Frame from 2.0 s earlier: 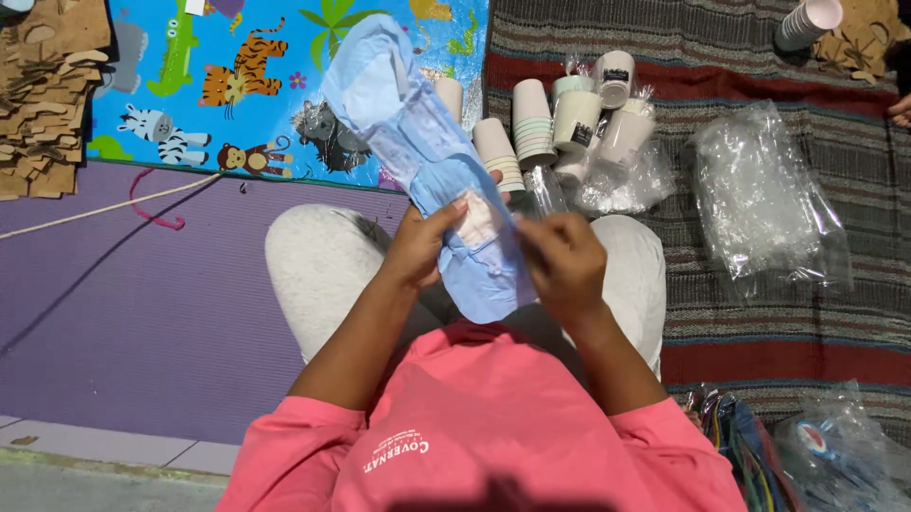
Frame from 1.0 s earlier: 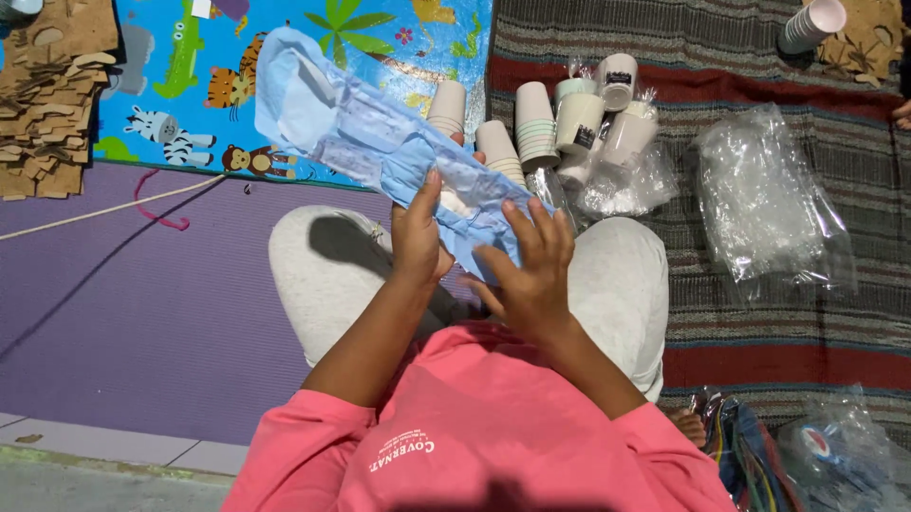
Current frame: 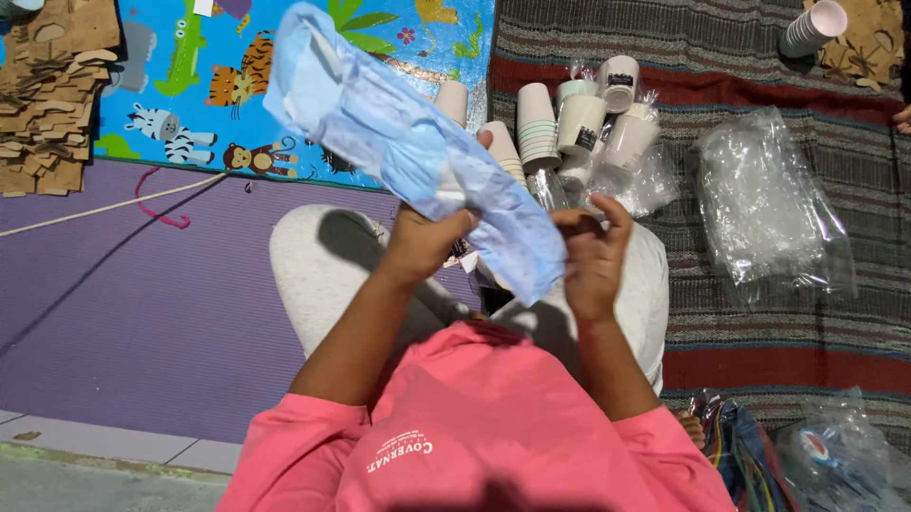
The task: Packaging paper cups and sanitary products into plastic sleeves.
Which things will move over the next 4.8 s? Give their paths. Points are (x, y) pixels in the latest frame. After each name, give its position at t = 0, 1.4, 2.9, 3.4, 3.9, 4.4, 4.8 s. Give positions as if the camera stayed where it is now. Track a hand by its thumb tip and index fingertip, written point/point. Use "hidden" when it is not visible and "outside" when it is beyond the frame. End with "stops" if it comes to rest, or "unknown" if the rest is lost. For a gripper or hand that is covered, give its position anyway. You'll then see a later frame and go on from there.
blue and white sanitary pad: (413, 154) (487, 152) (488, 202) (506, 246) (508, 248) (512, 245) (470, 219)
white backing paper strip: hidden hidden hidden hidden (526, 234) (659, 210) (676, 337)
left hand: (475, 223)/(475, 144) (478, 219)/(522, 218) (486, 252)/(498, 253) (491, 279)/(504, 255) (478, 209)/(509, 219) (471, 201)/(496, 214) (414, 172)/(459, 169)
right hand: (554, 244)/(595, 200) (508, 243)/(527, 235) (608, 138)/(597, 118) (525, 213)/(523, 200) (534, 239)/(537, 232) (689, 207)/(684, 201) (704, 256)/(714, 246)

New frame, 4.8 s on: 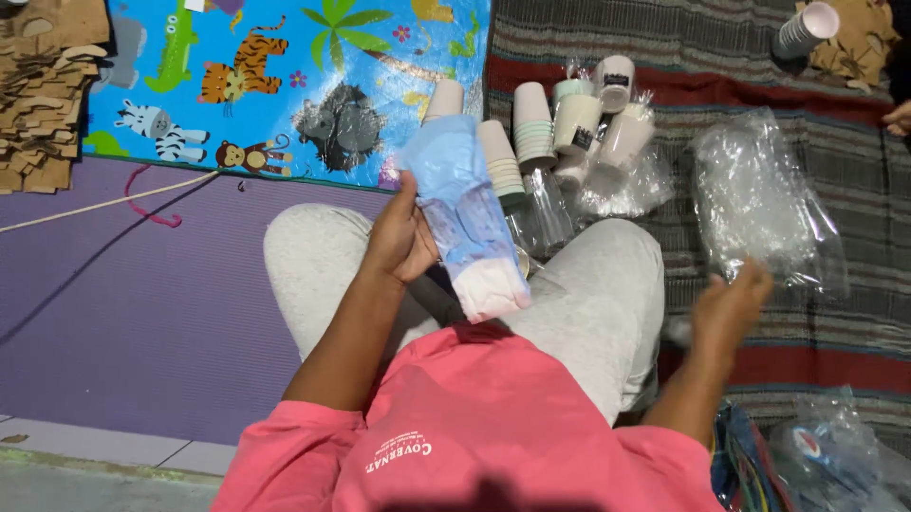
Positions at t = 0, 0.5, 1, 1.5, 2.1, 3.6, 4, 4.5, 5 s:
blue and white sanitary pad: (464, 218) (505, 251) (496, 210) (488, 199) (494, 178) (508, 220) (517, 265) (510, 257) (506, 265)
left hand: (407, 170)/(452, 168) (482, 224)/(496, 214) (493, 237)/(497, 214) (478, 212)/(489, 201) (457, 204)/(487, 203) (496, 240)/(497, 212) (490, 247)/(503, 243) (493, 265)/(484, 258) (475, 268)/(492, 237)
right hand: (697, 254)/(706, 244) (517, 223)/(514, 202) (529, 208)/(539, 162) (502, 274)/(500, 257) (511, 224)/(520, 206) (518, 233)/(516, 215) (533, 253)/(525, 233) (556, 280)/(518, 256) (514, 274)/(516, 235)

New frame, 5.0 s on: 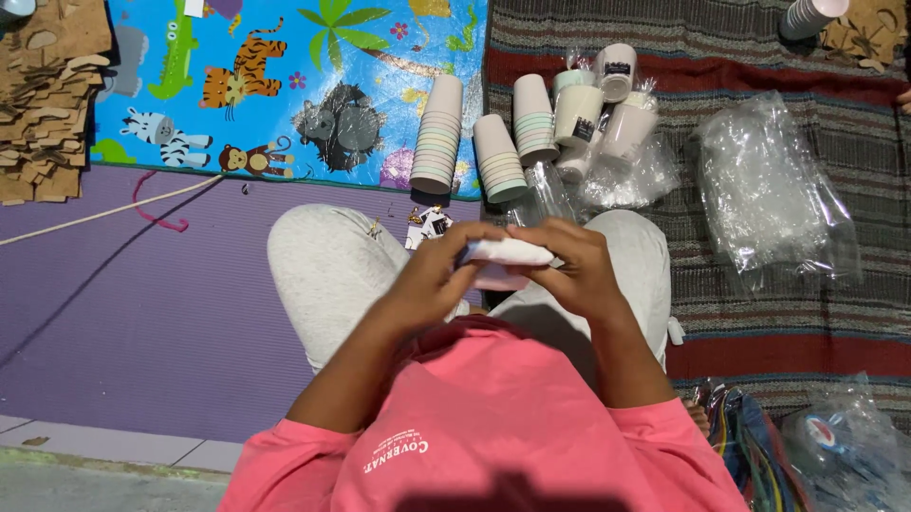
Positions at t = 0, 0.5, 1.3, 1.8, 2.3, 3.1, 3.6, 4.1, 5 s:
blue and white sanitary pad: (505, 259) (490, 217) (224, 159) hidden hidden hidden hidden hidden hidden
cream paper cup in clear plastic sleeve: hidden hidden (498, 250) (506, 240) (498, 227) (511, 209) (476, 202) (493, 210) (503, 265)
left hand: (475, 262)/(491, 230) (466, 231)/(469, 202) (257, 193)/(280, 183) (454, 224)/(451, 191) (500, 276)/(471, 191) (508, 258)/(446, 186) (482, 225)/(403, 165) (497, 226)/(450, 155) (489, 298)/(521, 219)
right hand: (515, 268)/(515, 229) (512, 259)/(509, 254) (500, 258)/(503, 220) (524, 260)/(538, 205) (519, 232)/(519, 224) (516, 252)/(529, 185) (495, 280)/(519, 244) (516, 238)/(529, 196) (512, 302)/(501, 279)

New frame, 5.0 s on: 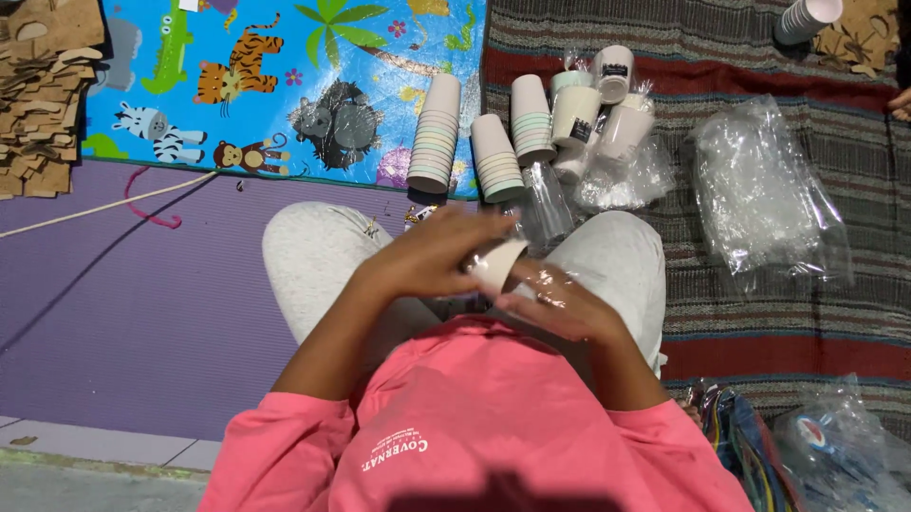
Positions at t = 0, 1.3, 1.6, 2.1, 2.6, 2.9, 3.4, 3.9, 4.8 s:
cream paper cup in clear plastic sleeve: (494, 266) (497, 234) (507, 226) (509, 220) (509, 226) (493, 242) (485, 236) (461, 217) (476, 232)
left hand: (480, 299)/(511, 221) (451, 215)/(478, 145) (450, 203)/(469, 148) (458, 209)/(475, 202) (461, 216)/(464, 183) (461, 218)/(469, 194) (470, 235)/(473, 187) (457, 215)/(456, 200) (469, 267)/(442, 205)
right hand: (502, 303)/(491, 280) (491, 285)/(476, 249) (495, 284)/(490, 258) (493, 272)/(490, 244) (490, 277)/(488, 256) (491, 290)/(490, 269) (475, 293)/(472, 269) (477, 286)/(468, 258) (479, 286)/(483, 244)

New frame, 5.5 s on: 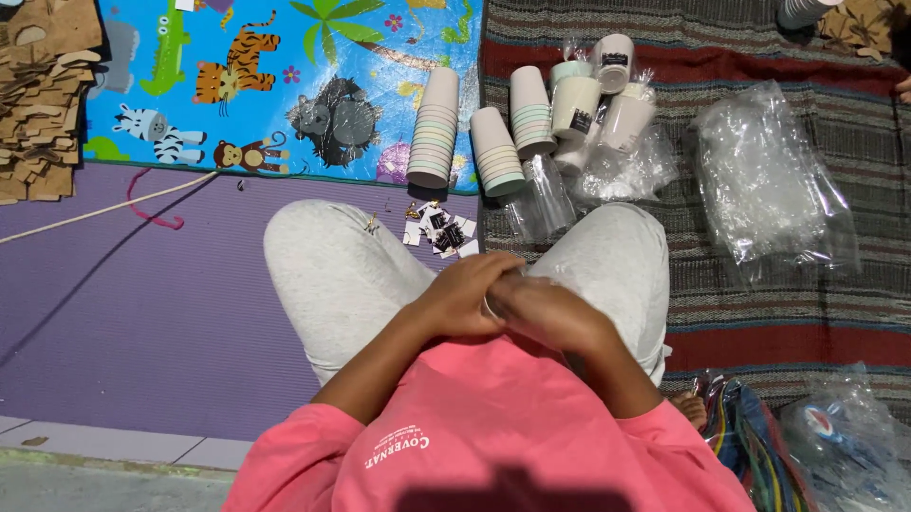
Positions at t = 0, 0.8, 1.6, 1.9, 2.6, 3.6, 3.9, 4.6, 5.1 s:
cream paper cup in clear plastic sleeve: (492, 299) (491, 258) hidden hidden hidden (504, 337) (473, 294) (422, 222) (420, 222)
left hand: (503, 324)/(521, 262) (501, 292)/(494, 204) (502, 387)/(523, 336) (509, 406)/(528, 355) (502, 397)/(546, 334) (518, 371)/(520, 352) (518, 374)/(520, 337) (388, 183)/(414, 179) (394, 182)/(417, 179)
right hand: (503, 309)/(500, 300) (486, 291)/(492, 209) (467, 360)/(497, 340) (472, 389)/(510, 365) (454, 415)/(509, 398) (492, 379)/(481, 303) (506, 354)/(507, 342) (476, 211)/(475, 203) (478, 217)/(471, 212)

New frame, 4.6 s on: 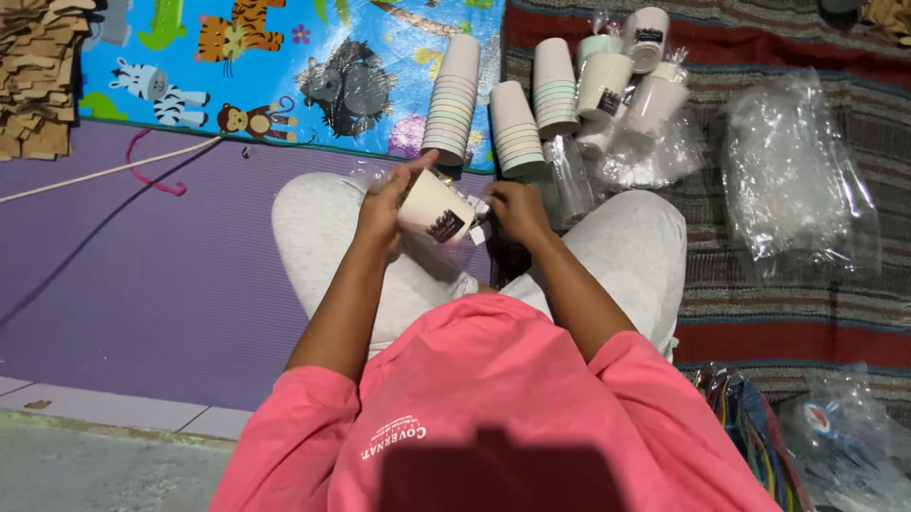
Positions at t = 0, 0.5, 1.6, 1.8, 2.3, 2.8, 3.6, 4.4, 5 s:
cream paper cup in clear plastic sleeve: (436, 208) (433, 207) (460, 227) (471, 238) (487, 249) (461, 227) (483, 217) (509, 221) (475, 205)
left hand: (403, 166)/(429, 162) (409, 164)/(432, 162) (434, 184)/(460, 183) (448, 191)/(474, 192) (455, 222)/(479, 197) (428, 186)/(458, 182) (450, 202)/(450, 183) (485, 242)/(491, 216) (462, 220)/(469, 206)
right hand: (490, 198)/(489, 189) (490, 204)/(483, 199) (491, 260)/(485, 213) (477, 264)/(486, 223) (503, 243)/(484, 230) (478, 275)/(500, 200) (500, 235)/(491, 209) (541, 195)/(515, 214) (539, 198)/(532, 200)

